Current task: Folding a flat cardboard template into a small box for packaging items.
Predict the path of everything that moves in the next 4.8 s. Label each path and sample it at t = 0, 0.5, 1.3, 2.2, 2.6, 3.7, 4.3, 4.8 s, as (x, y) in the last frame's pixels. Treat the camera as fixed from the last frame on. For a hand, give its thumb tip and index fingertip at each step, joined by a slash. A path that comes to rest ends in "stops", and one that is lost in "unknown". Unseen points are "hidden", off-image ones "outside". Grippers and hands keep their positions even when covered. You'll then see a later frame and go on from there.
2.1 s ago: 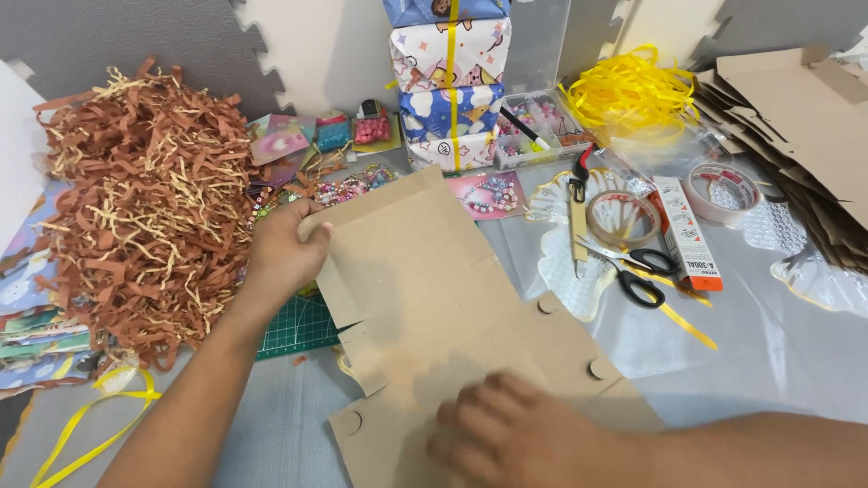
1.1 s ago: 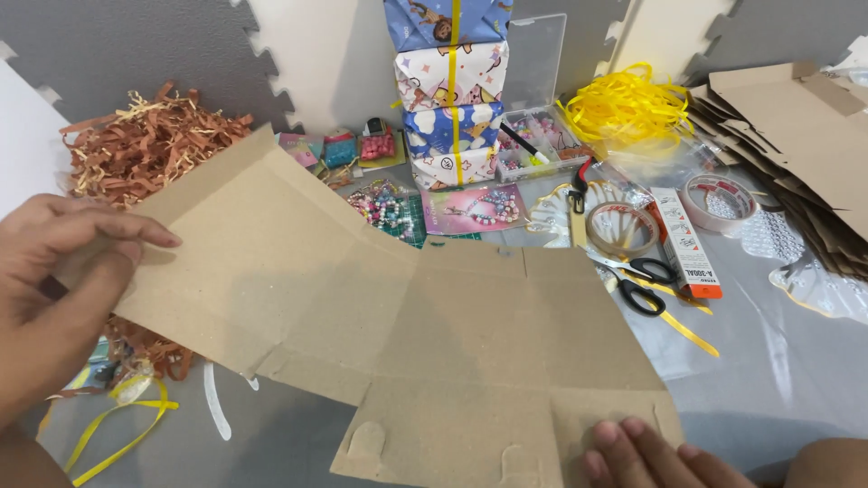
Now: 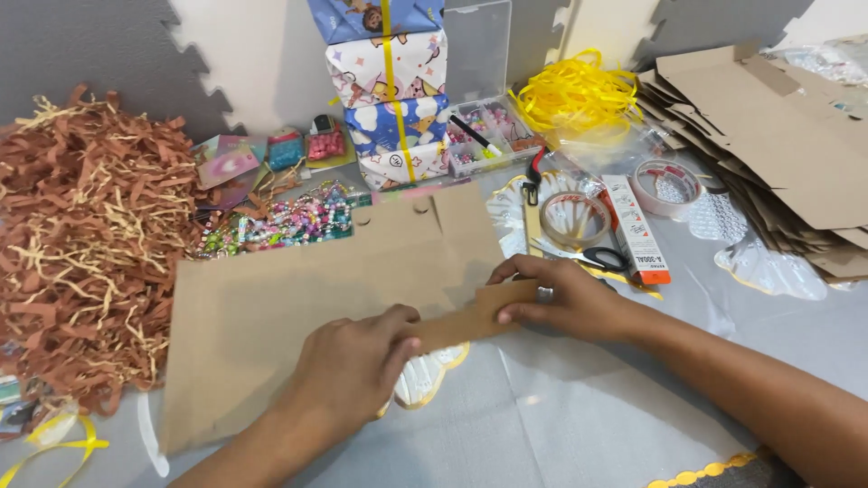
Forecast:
brown cardboard box template: (346, 296) (337, 297) (337, 311) (337, 312) (332, 313) (333, 309) (337, 308) (367, 294)
left hand: (409, 349)/(410, 322) (411, 333)/(384, 274) (418, 356)/(461, 324) (469, 396)/(465, 327) (469, 393)/(465, 329) (400, 360)/(391, 367) (359, 390)/(358, 391) (347, 440)/(368, 345)
right hand: (502, 317)/(493, 292) (501, 305)/(512, 265) (495, 309)/(485, 302) (558, 316)/(527, 310) (521, 350)/(470, 331) (501, 331)/(461, 322) (433, 387)/(408, 297) (458, 351)/(443, 303)

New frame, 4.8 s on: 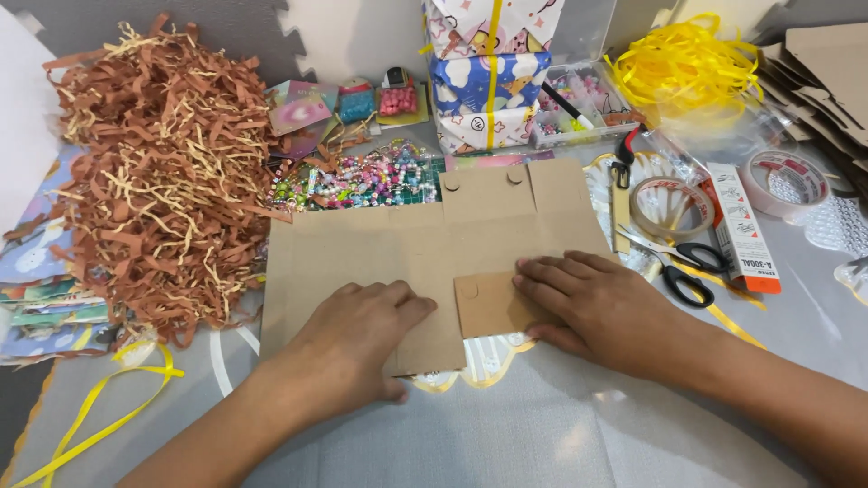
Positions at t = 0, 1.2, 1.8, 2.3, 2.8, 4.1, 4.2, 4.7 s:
brown cardboard box template: (437, 262) (460, 260) (467, 252) (466, 253) (469, 256) (483, 251) stops
left hand: (404, 405)/(431, 314) (429, 320)/(434, 316) (423, 335)/(445, 332) (456, 389)/(450, 333) (411, 374)/(414, 349) (367, 370)/(378, 324) (358, 369)/(370, 320) (362, 366)/(383, 294)
right hand: (528, 333)/(516, 282) (485, 336)/(497, 338) (478, 338)/(464, 334) (507, 335)/(482, 341) (519, 325)/(486, 338) (449, 367)/(417, 348) (449, 368)/(420, 349) (409, 376)/(388, 363)

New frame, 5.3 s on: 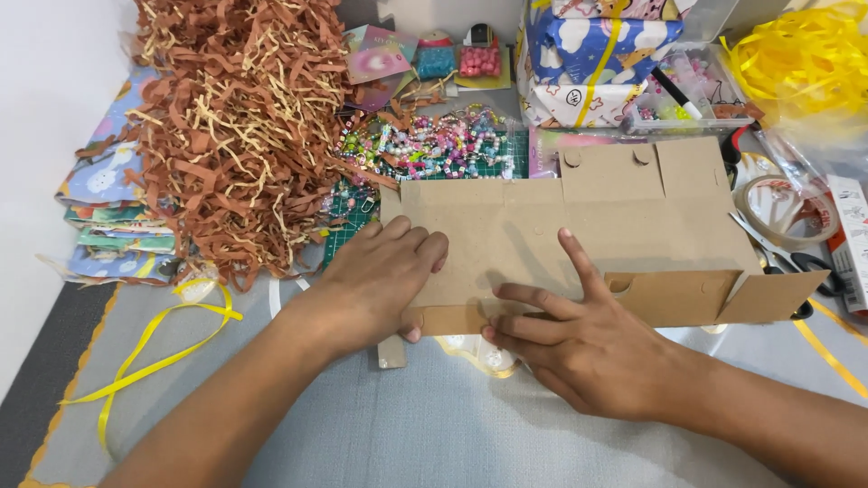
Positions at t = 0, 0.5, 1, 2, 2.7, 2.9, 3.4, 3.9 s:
brown cardboard box template: (563, 241) (569, 244) (596, 254) (584, 261) (586, 256) (583, 253) (590, 253) (593, 259)
left hand: (409, 346)/(429, 274) (428, 335)/(426, 322) (413, 363)/(408, 362) (423, 356)/(417, 335) (405, 363)/(396, 317) (407, 365)/(392, 314) (407, 358)/(389, 290) (418, 302)/(393, 256)
right hand: (511, 354)/(484, 335) (507, 363)/(483, 335) (531, 377)/(516, 353) (490, 377)/(422, 354) (500, 369)/(432, 354) (494, 369)/(434, 355) (486, 375)/(426, 353) (504, 380)/(481, 342)

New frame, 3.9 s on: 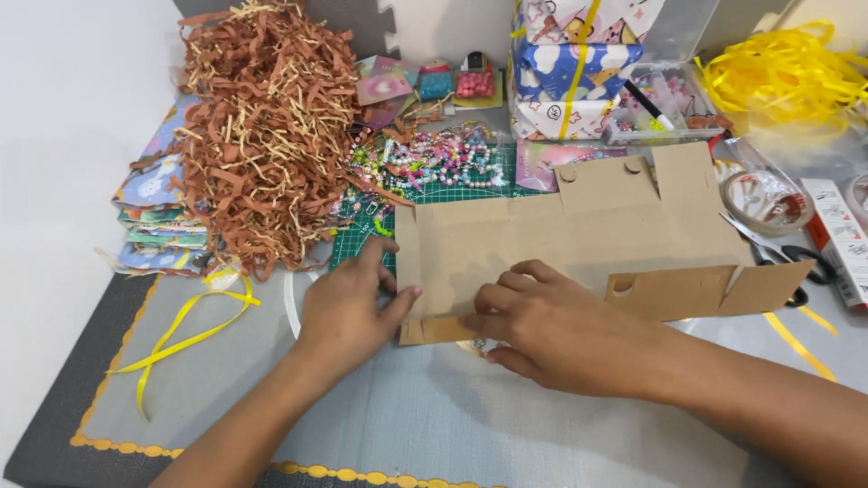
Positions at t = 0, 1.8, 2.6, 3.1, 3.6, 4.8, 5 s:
brown cardboard box template: (567, 251) (607, 189) (475, 271) (473, 261) (477, 265) (465, 271) (460, 271)
left hand: (412, 291)/(391, 251) (297, 312)/(300, 285) (540, 390)/(550, 327) (571, 319)/(573, 305) (576, 329)/(613, 321) (600, 362)/(649, 321) (605, 364)/(644, 325)
right hand: (487, 359)/(467, 325) (850, 189)/outside (713, 311)/(663, 295) (661, 329)/(655, 319) (683, 324)/(653, 319) (661, 323)/(659, 322) (645, 328)/(664, 323)

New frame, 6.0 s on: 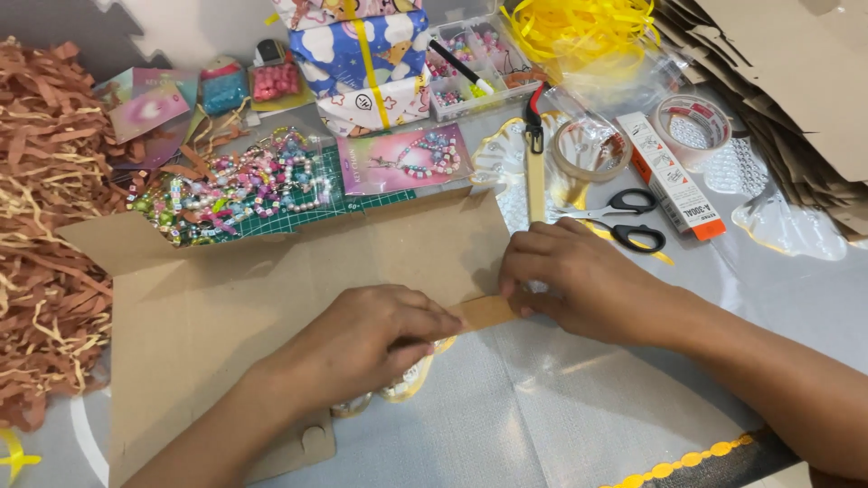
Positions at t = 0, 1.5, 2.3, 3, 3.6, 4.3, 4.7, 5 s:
brown cardboard box template: (309, 309) (302, 293) (322, 291) (317, 285) (327, 282) (355, 290) stops
left hand: (437, 351)/(465, 330) (353, 347)/(350, 320) (353, 416)/(364, 350) (332, 388)/(332, 364) outside/(313, 353) (327, 378)/(330, 333) (344, 408)/(340, 386) (332, 425)/(339, 371)
right hand: (516, 305)/(511, 305) (421, 342)/(409, 327) (454, 385)/(393, 350) (423, 370)/(387, 339) (408, 348)/(374, 326) (395, 361)/(395, 346) (403, 391)/(358, 389) (392, 390)/(347, 389)

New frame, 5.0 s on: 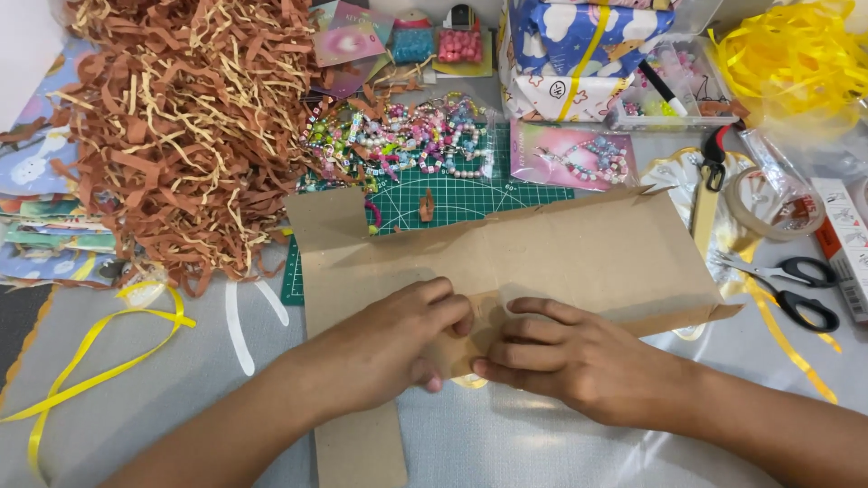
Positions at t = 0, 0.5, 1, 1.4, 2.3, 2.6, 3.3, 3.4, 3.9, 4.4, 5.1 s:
brown cardboard box template: (505, 271) (504, 278) (502, 279) (503, 281) (505, 280) (503, 280) (505, 278) (507, 279) (497, 260) (484, 266) (482, 251)
left hand: (433, 390)/(456, 342) (387, 395)/(421, 341) (376, 402)/(367, 366) (321, 346)/(358, 334) (343, 392)/(347, 356) (372, 394)/(372, 343) (329, 400)/(355, 347) (328, 400)/(353, 342) (362, 366)/(372, 303) (204, 315)/(280, 300) (309, 274)/(344, 299)
right hand: (524, 379)/(473, 363) (515, 385)/(469, 364) (503, 391)/(469, 364) (503, 391)/(468, 366) (430, 424)/(387, 379) (421, 421)/(388, 375) (417, 415)/(376, 375) (414, 413)/(376, 372) (524, 341)/(488, 276) (667, 273)/(650, 224) (667, 261)/(657, 254)

